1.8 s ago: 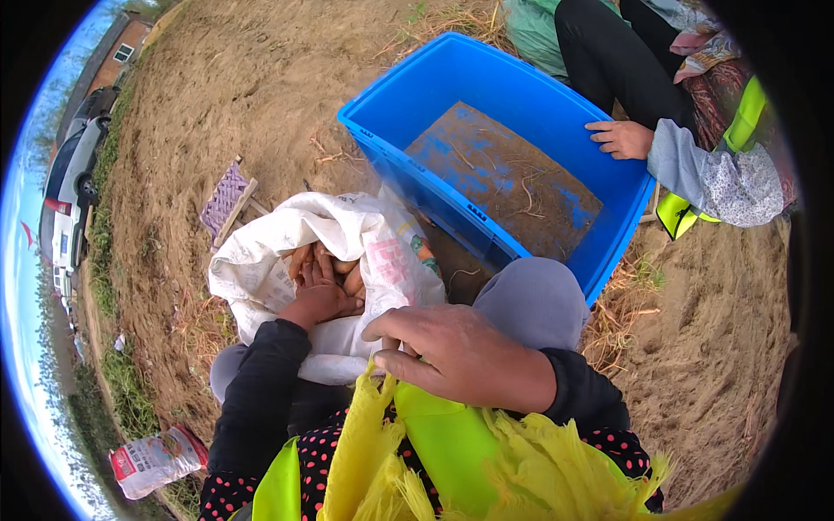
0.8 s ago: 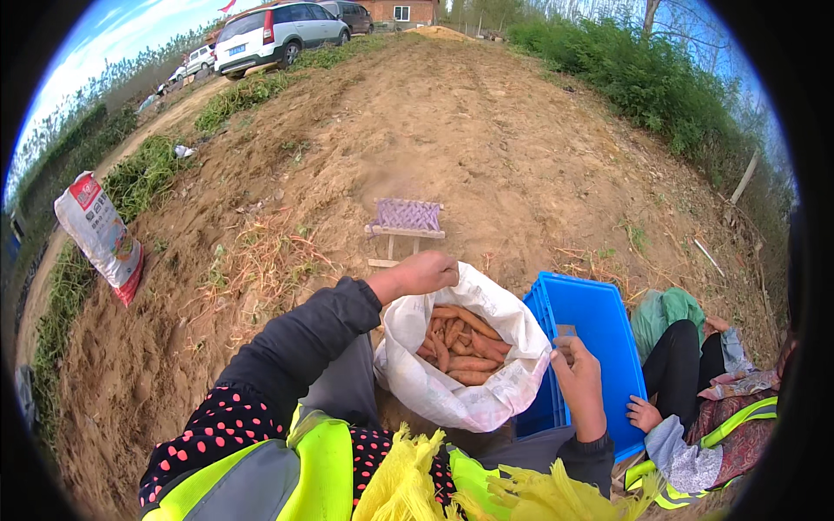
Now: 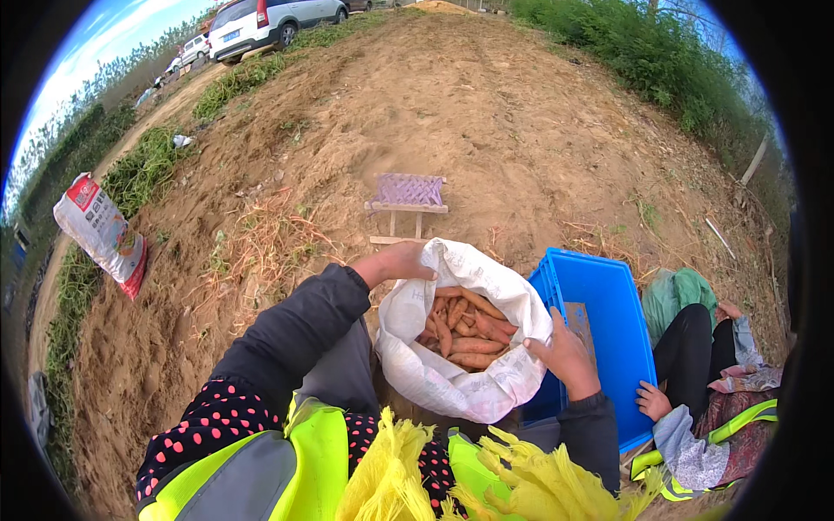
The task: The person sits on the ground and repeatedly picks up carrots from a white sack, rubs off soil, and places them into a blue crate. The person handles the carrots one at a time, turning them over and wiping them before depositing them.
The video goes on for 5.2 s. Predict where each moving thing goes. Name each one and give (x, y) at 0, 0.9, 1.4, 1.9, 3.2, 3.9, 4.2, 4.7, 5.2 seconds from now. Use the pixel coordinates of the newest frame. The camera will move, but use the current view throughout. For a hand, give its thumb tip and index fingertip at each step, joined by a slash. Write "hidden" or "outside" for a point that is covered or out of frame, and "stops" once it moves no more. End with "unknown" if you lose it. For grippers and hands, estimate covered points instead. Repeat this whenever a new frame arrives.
left hand: (435, 277)/(437, 256) (437, 275)/(430, 256) (434, 275)/(427, 258) (435, 275)/(426, 256) (432, 275)/(421, 255) (432, 275)/(420, 255) (433, 275)/(421, 257) (432, 275)/(419, 256) (424, 274)/(412, 253)

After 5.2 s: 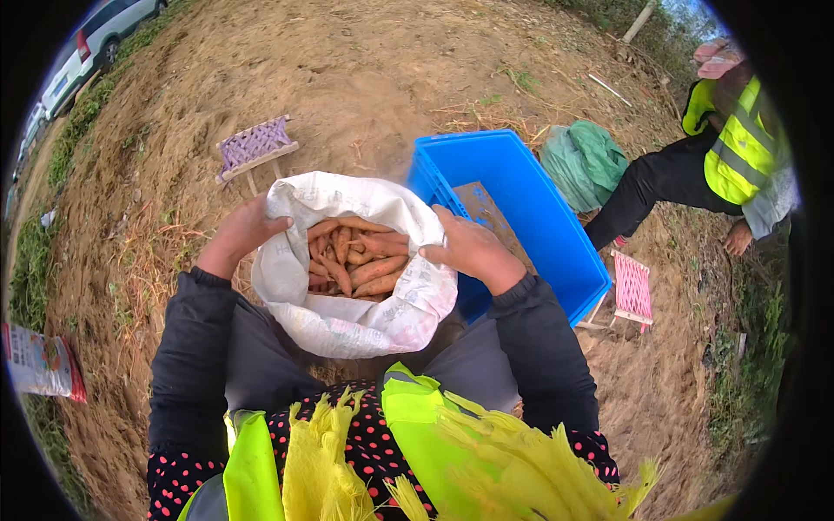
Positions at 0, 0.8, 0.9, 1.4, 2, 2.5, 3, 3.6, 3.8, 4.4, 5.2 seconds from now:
blue plastic crate: (511, 219) (511, 219) (511, 219) (511, 219) (511, 219) (511, 219) (416, 110) (283, 71) (271, 75) (257, 98) (245, 131)
left hand: (290, 223)/(271, 207) (289, 185)/(274, 163) (289, 187)/(275, 163) (261, 187)/(251, 166) (257, 196)/(251, 179) (284, 213)/(274, 186) (296, 235)/(285, 199) (285, 233)/(274, 207) (271, 233)/(263, 214) (173, 180)/(193, 188) (161, 185)/(177, 196)
right hand: (426, 252)/(438, 215) (435, 260)/(453, 225) (445, 260)/(463, 222) (558, 276)/(578, 267) (553, 322)/(565, 315) (583, 176)/(603, 173) (443, 51)/(469, 32) (254, 116)/(225, 89) (222, 150)/(195, 124) (197, 172)/(184, 157) (360, 120)/(365, 133)

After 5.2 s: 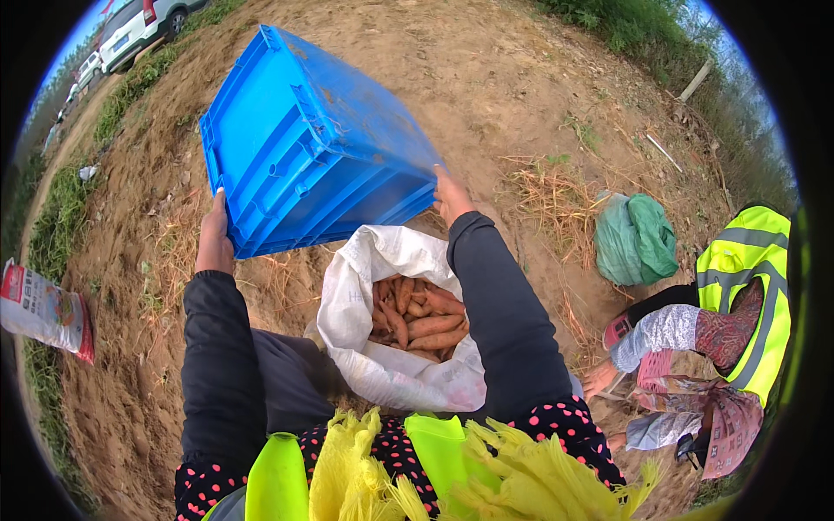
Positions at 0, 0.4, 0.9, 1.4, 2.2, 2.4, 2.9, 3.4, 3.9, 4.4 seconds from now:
blue plastic crate: (315, 146) (310, 151) (335, 138) (376, 111) (422, 156) (447, 145) (508, 153) (568, 210) (560, 217) (569, 219)
left hand: (221, 187)/(235, 200) (204, 202)/(217, 214) (225, 191)/(231, 200) (227, 177)/(244, 179) (308, 150)/(311, 154) (362, 140)/(366, 146) (435, 182)/(439, 177) (507, 262)/(508, 235) (515, 333)/(527, 278) (472, 336)/(482, 312)
right hand: (439, 164)/(439, 175) (425, 170)/(418, 178) (441, 196)/(433, 201) (495, 197)/(486, 198) (509, 224)/(505, 226) (538, 223)/(561, 219) (461, 204)/(490, 167) (499, 217)/(559, 174) (552, 226)/(584, 193) (614, 219)/(634, 203)

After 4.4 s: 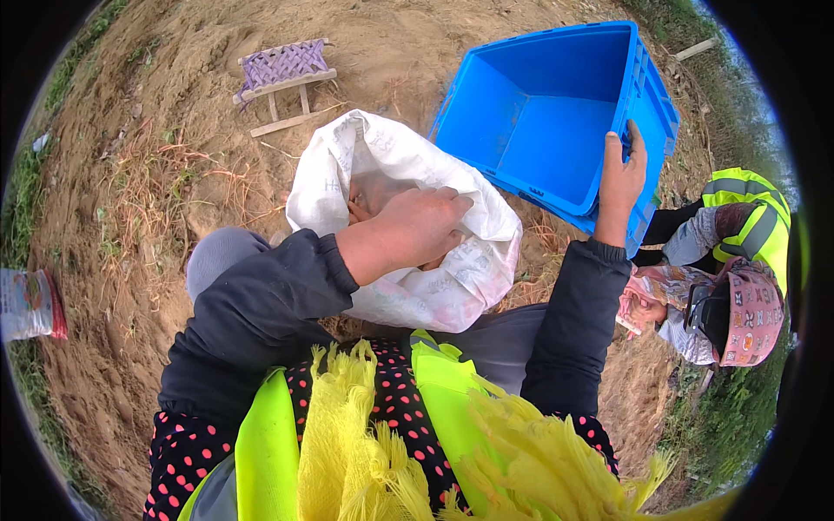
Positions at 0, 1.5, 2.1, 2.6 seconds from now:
blue plastic crate: (558, 128) (349, 39) (446, 45) (516, 60)
left hand: (456, 237)/(466, 211) (466, 303)/(463, 295) (425, 309)/(439, 290) (422, 297)/(435, 279)
right hand: (611, 132)/(631, 123) (322, 117)/(296, 104) (402, 109)/(382, 83) (497, 101)/(503, 71)

